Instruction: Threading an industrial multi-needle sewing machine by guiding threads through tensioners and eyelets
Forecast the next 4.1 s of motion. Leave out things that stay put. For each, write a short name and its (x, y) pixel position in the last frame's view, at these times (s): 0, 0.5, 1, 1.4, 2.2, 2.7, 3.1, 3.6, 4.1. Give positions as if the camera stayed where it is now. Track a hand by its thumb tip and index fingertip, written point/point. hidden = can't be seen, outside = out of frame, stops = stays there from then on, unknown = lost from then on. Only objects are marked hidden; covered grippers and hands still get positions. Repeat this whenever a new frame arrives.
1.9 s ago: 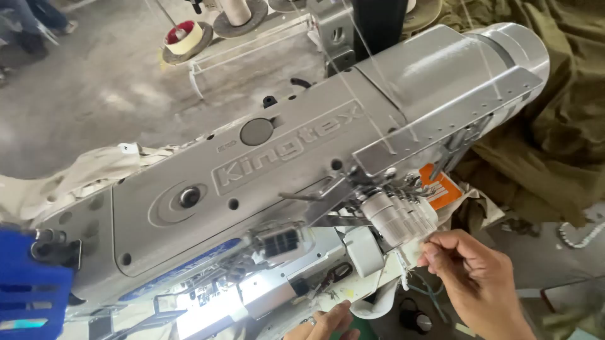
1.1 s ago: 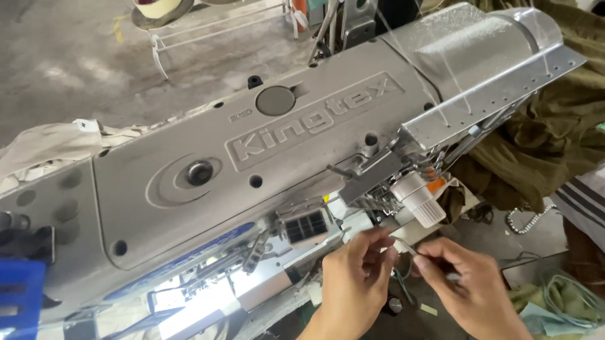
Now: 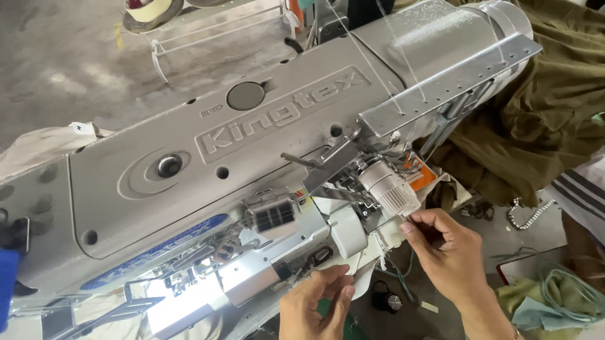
metal tweezers: (408, 221) (408, 222) (412, 231) (417, 235) (417, 243) (429, 248) (411, 262) stops
white thread: (371, 262) (371, 262) (394, 221) (393, 223) (385, 232) stops
left hand: (350, 286)/(348, 269) (353, 282)/(352, 268) (395, 226)/(384, 222) (386, 230)/(390, 233) (380, 242)/(385, 249) (377, 237)/(380, 241) stops
right hand: (405, 228)/(411, 223) (412, 234)/(408, 231) (421, 244)/(413, 244) (420, 243)/(415, 254) (393, 233)/(389, 234) (430, 229)/(396, 224) (411, 265)/(395, 256) (405, 261)/(392, 252) (405, 259)/(393, 258)

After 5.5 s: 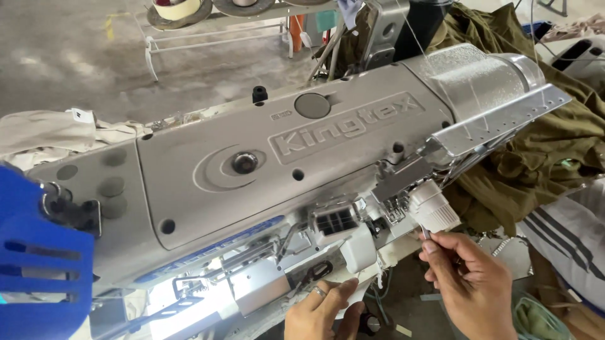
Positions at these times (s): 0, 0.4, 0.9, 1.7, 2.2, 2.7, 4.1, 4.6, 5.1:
metal tweezers: (426, 234) (425, 233) (423, 232) (425, 235) (421, 233) (420, 235) (408, 270) (408, 268) (421, 288)
left hand: (360, 302)/(357, 283) (352, 299)/(348, 282) (346, 301)/(345, 284) (423, 270)/(409, 215) (400, 297)/(394, 258) (381, 297)/(374, 263) (351, 323)/(345, 290) (347, 321)/(341, 291) (348, 319)/(343, 294)
right hand: (430, 249)/(427, 239) (429, 248)/(427, 240) (426, 247)/(423, 240) (432, 250)/(425, 241) (427, 254)/(429, 241) (424, 256)/(428, 245) (404, 251)/(399, 246) (404, 248)/(399, 240) (413, 269)/(405, 270)

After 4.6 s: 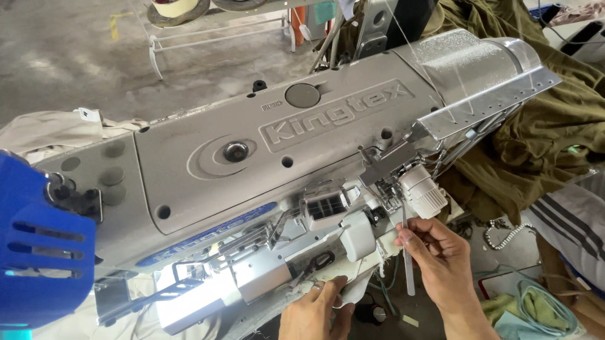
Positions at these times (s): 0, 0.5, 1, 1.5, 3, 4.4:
metal tweezers: (407, 255) (420, 275) (443, 276) (438, 266) (421, 226) (412, 227)
left hand: (349, 308)/(343, 279) (350, 306)/(345, 282) (348, 301)/(343, 278) (348, 301)/(343, 280) (360, 297)/(356, 277) (356, 305)/(357, 280)
right hand: (404, 236)/(399, 228) (412, 256)/(405, 257) (426, 249)/(418, 255) (423, 242)/(416, 253) (417, 226)/(424, 226) (409, 231)/(408, 234)

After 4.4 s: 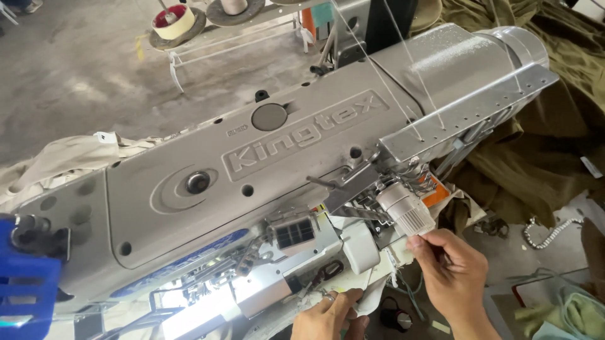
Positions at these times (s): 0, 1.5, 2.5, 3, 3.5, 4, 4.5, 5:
metal tweezers: (416, 236) (426, 258) (449, 256) (444, 254) (439, 247) (439, 241) (440, 241) (423, 253)
left hand: (362, 317)/(363, 291) (416, 249)/(410, 255) (432, 240)/(434, 245) (427, 235)/(425, 255) (427, 235)/(429, 254) (426, 235)/(428, 242) (423, 235)/(425, 244) (418, 246)/(399, 227)
right hand: (412, 241)/(411, 244) (421, 240)/(424, 254) (437, 238)/(434, 255) (437, 238)/(428, 249) (445, 245)/(431, 247) (443, 241)/(430, 252) (442, 241)/(434, 254) (437, 248)/(427, 254)

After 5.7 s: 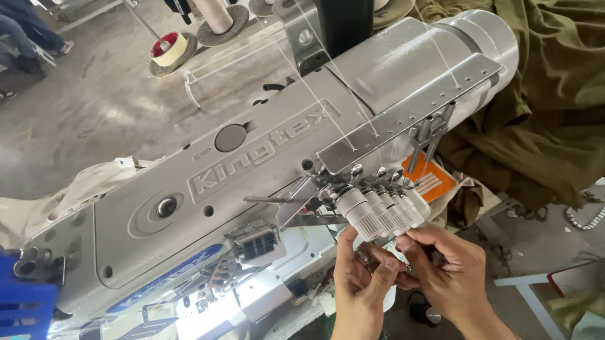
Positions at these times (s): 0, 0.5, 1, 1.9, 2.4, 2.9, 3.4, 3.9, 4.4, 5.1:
metal tweezers: (401, 257) (399, 256) (395, 241) (399, 241) (400, 241) (402, 241) (402, 240) (401, 238) (406, 235) (401, 243)
left hand: (392, 260)/(365, 223) (392, 262)/(363, 224) (395, 253)/(374, 225) (395, 245)/(376, 233) (394, 254)/(368, 225) (395, 250)/(371, 226) (394, 257)/(367, 225) (385, 247)/(376, 232) (399, 243)/(379, 221) (401, 248)/(379, 230)
right hand: (405, 241)/(408, 240) (404, 244)/(406, 240) (406, 246)/(409, 241) (408, 244)/(404, 253) (406, 247)/(403, 247) (404, 246)/(404, 247) (406, 246)/(406, 243) (405, 243)/(406, 246) (413, 240)/(408, 245) (407, 247)/(405, 261)

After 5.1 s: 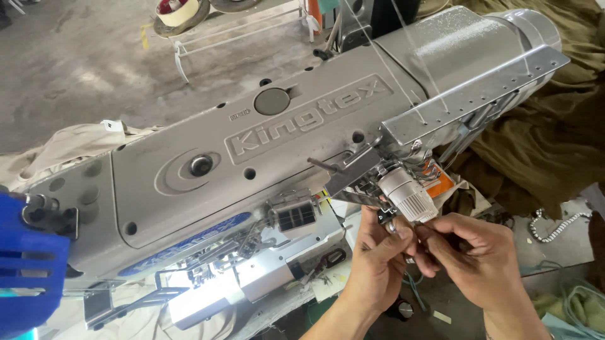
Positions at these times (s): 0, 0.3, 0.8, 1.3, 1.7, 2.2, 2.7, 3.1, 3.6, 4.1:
metal tweezers: (418, 229) (417, 233) (414, 227) (419, 226) (419, 225) (430, 226) (432, 232) (441, 231) (445, 261) (416, 272)
left hand: (415, 235)/(394, 216) (407, 228)/(390, 215) (409, 218)/(397, 210) (407, 218)/(394, 216) (398, 208)/(398, 208) (398, 209)/(395, 219) (376, 216)/(391, 227) (370, 215)/(388, 216) (380, 241)/(376, 210) (377, 266)/(377, 266)
right hand: (424, 233)/(421, 247) (418, 234)/(418, 247) (418, 237)/(415, 245) (419, 239)/(418, 241) (425, 241)/(418, 233) (431, 240)/(430, 230) (447, 255)/(443, 234) (475, 260)/(453, 224) (450, 269)/(438, 255) (411, 246)/(410, 254)

